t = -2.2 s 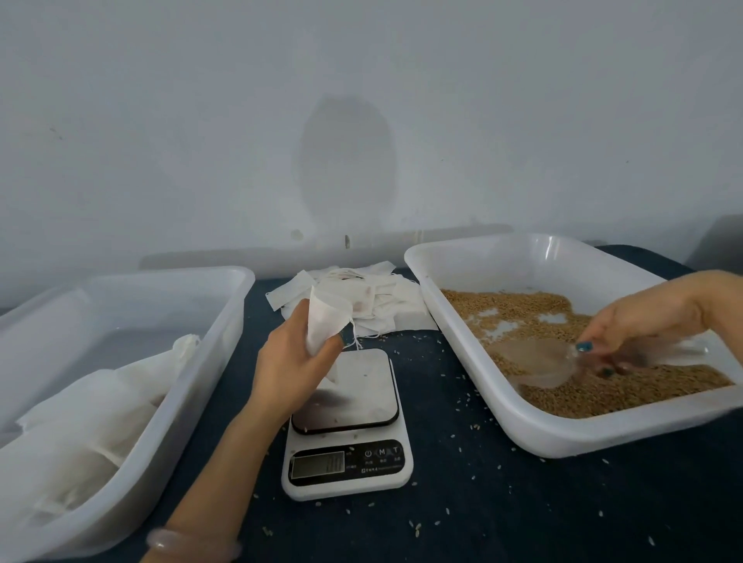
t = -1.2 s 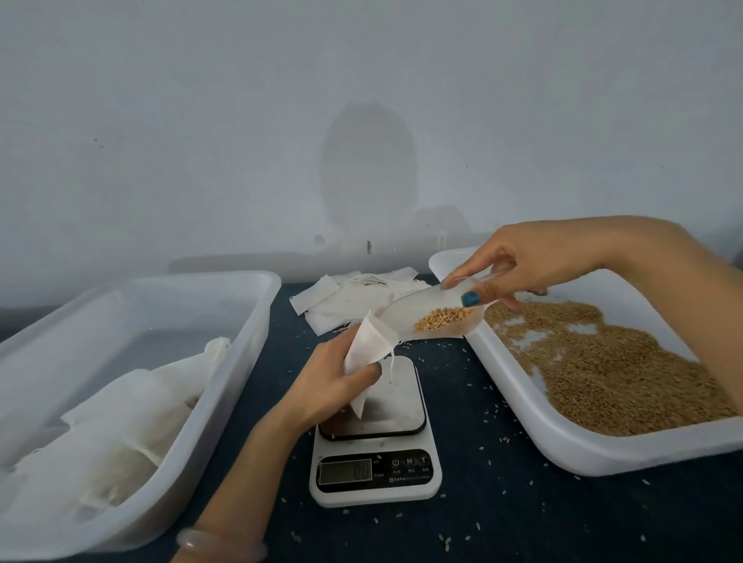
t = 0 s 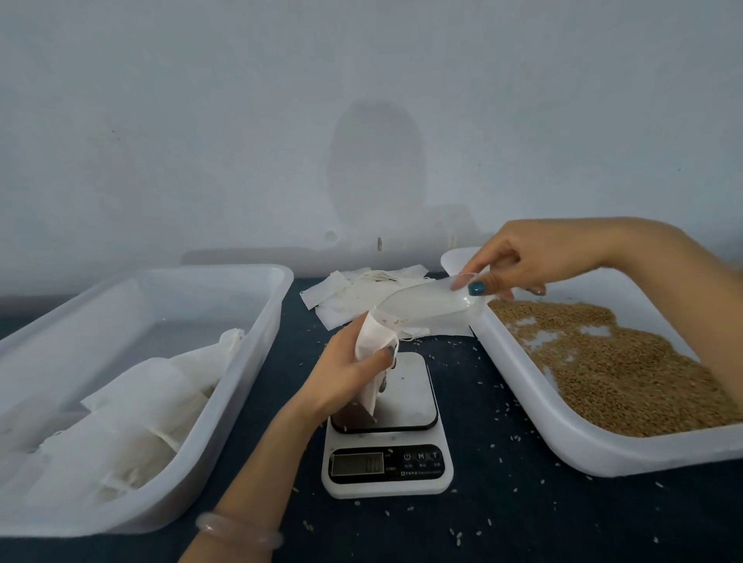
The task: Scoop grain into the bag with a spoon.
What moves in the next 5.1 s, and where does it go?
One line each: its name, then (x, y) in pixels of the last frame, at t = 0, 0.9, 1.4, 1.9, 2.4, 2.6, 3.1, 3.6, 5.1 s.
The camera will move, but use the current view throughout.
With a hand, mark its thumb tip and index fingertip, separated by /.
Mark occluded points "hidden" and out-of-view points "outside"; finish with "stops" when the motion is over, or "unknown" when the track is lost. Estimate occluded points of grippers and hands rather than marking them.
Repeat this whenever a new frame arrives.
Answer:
clear plastic scoop: (439, 303) (510, 312) (499, 272) (448, 303) (432, 305) (430, 302) (450, 300) (522, 328) (509, 322)
left hand: (394, 350)/(398, 337) (393, 346)/(396, 335) (395, 350)/(397, 335) (400, 353)/(404, 325) (400, 357)/(408, 324) (395, 353)/(406, 328) (390, 346)/(395, 336) (386, 335)/(390, 330) (383, 336)/(373, 349)
right hand: (467, 285)/(446, 289) (521, 314)/(523, 322) (526, 259)/(515, 261) (471, 266)/(450, 276) (431, 268)/(426, 273) (435, 265)/(429, 270) (476, 288)/(454, 296) (535, 341)/(538, 351) (384, 344)/(406, 364)

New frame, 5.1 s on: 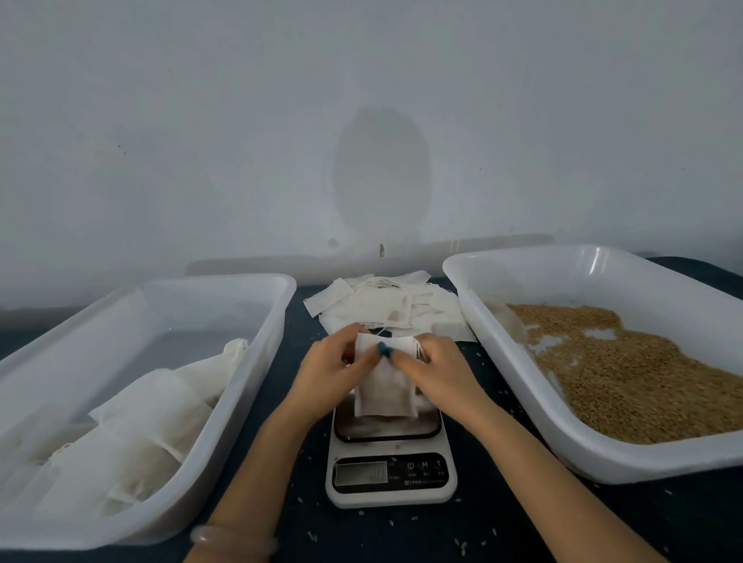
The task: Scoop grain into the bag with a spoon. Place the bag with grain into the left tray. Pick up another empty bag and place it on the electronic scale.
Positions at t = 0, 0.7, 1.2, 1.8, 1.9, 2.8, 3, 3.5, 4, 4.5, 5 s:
white drawstring bag: (385, 376) (385, 377) (386, 377) (307, 294) (267, 272) (147, 405) stops
white drawstring bag: (381, 306) (381, 306) (381, 306) (381, 306) (381, 306) (381, 306) (381, 306) (381, 306) (379, 307) (359, 310) (389, 327)
left hand: (384, 343)/(375, 357) (360, 335)/(360, 332) (370, 346)/(363, 332) (282, 299)/(304, 275) (254, 285)/(255, 256) (341, 291)/(337, 274) (391, 317)/(398, 304) (389, 330)/(388, 314) (370, 307)/(374, 315) (343, 325)/(335, 319) (373, 340)/(365, 335)
right hand: (386, 352)/(408, 371) (438, 332)/(424, 353) (444, 337)/(425, 350) (441, 342)/(427, 352) (440, 342)/(426, 352) (439, 347)/(425, 348) (436, 343)/(424, 349) (432, 353)/(423, 350) (429, 354)/(421, 353) (430, 355)/(421, 352) (409, 320)/(411, 357)

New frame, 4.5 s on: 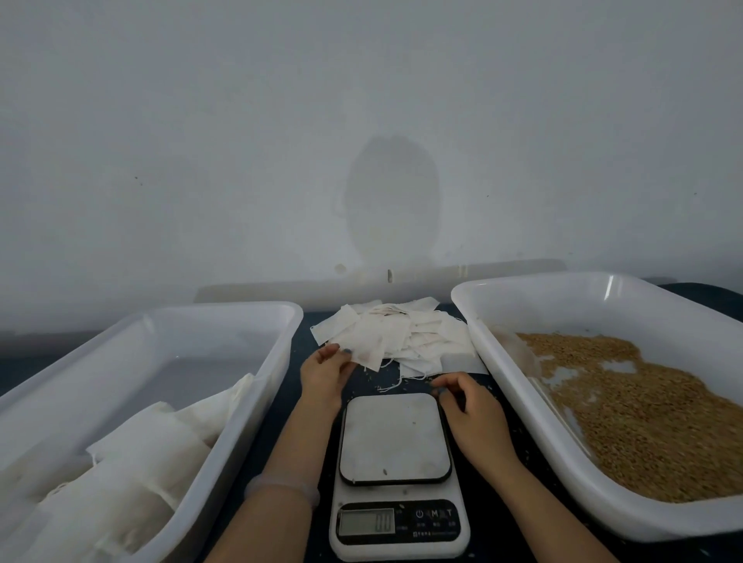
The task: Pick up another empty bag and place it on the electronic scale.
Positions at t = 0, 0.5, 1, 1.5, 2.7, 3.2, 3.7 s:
white drawstring bag: (366, 342) (395, 366) (390, 372) (393, 374) (393, 384) (385, 387) (398, 391)
left hand: (350, 356)/(342, 350) (380, 374)/(372, 369) (367, 363)/(353, 356) (373, 369)/(375, 360) (406, 384)/(401, 369) (382, 374)/(398, 363) (444, 434)/(417, 341)
right hand: (439, 389)/(430, 386) (416, 356)/(419, 393) (429, 362)/(424, 373) (419, 380)/(433, 371) (409, 385)/(412, 377) (398, 397)/(409, 383) (407, 380)/(405, 372)

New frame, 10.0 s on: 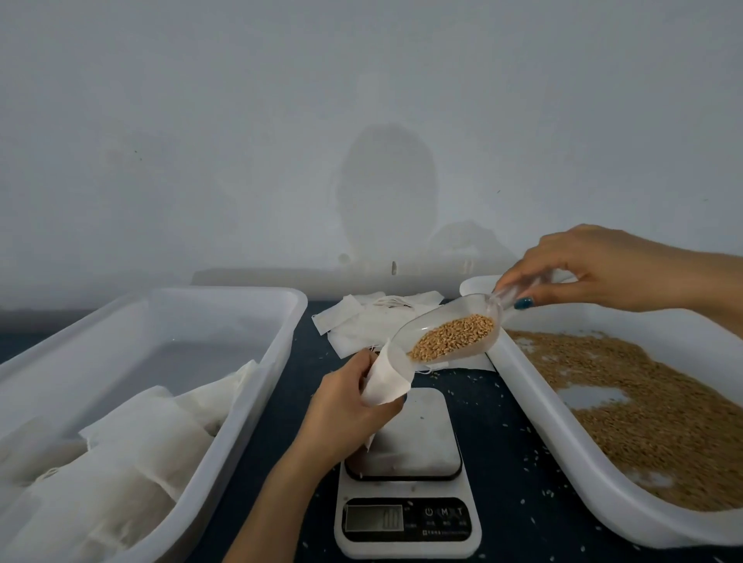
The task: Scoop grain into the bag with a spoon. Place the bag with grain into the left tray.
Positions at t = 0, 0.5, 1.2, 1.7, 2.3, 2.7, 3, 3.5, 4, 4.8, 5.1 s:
clear plastic scoop: (461, 330) (454, 334) (461, 333) (551, 339) (553, 361) (554, 376) stops
white drawstring bag: (384, 385) (395, 387) (388, 384) (379, 381) (374, 386) (383, 387) (401, 377) (400, 414) (401, 412) (402, 411) (348, 368)
left hand: (409, 393)/(394, 365) (418, 399)/(405, 368) (415, 386)/(409, 370) (404, 363)/(403, 367) (364, 335)/(381, 359) (337, 322)/(366, 318) (396, 362)/(389, 349) (391, 381)/(385, 376) (376, 375)/(374, 362) (395, 383)/(395, 365) (329, 330)/(335, 326)
right hand: (530, 301)/(496, 293) (515, 286)/(472, 283) (525, 311)/(497, 312) (566, 350)/(567, 373) (454, 366)/(453, 342) (380, 366)/(380, 365) (415, 357)/(409, 363) (415, 381)/(420, 387) (434, 373)/(431, 371) (405, 391)/(412, 362) (401, 394)/(387, 387)

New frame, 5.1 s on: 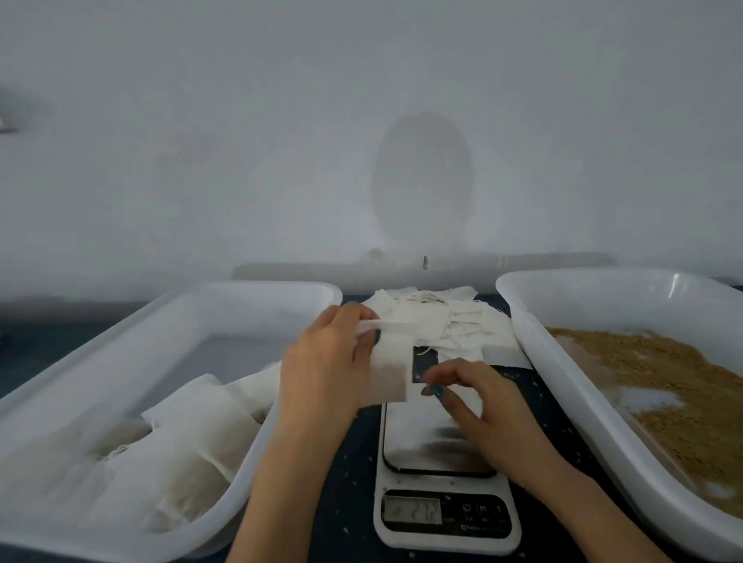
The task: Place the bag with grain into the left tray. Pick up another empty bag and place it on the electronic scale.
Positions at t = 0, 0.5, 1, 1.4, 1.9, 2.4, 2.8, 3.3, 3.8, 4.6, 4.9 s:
white drawstring bag: (384, 362) (254, 354) (178, 400) stops
left hand: (367, 325)/(373, 321) (220, 340)/(225, 329) (250, 343)/(256, 342) (374, 349)/(385, 334) (347, 361)/(348, 340) (344, 358)/(342, 339) (341, 358)/(339, 339) (341, 360)/(339, 342) (346, 364)/(346, 347) (390, 344)/(385, 313) (376, 325)/(363, 299)
right hand: (437, 390)/(423, 383) (432, 409)/(412, 408) (439, 397)/(421, 400) (472, 379)/(455, 373) (478, 370)/(465, 370) (477, 370)/(461, 373) (478, 370)/(460, 372) (469, 371)/(451, 374) (458, 371)/(441, 377) stops

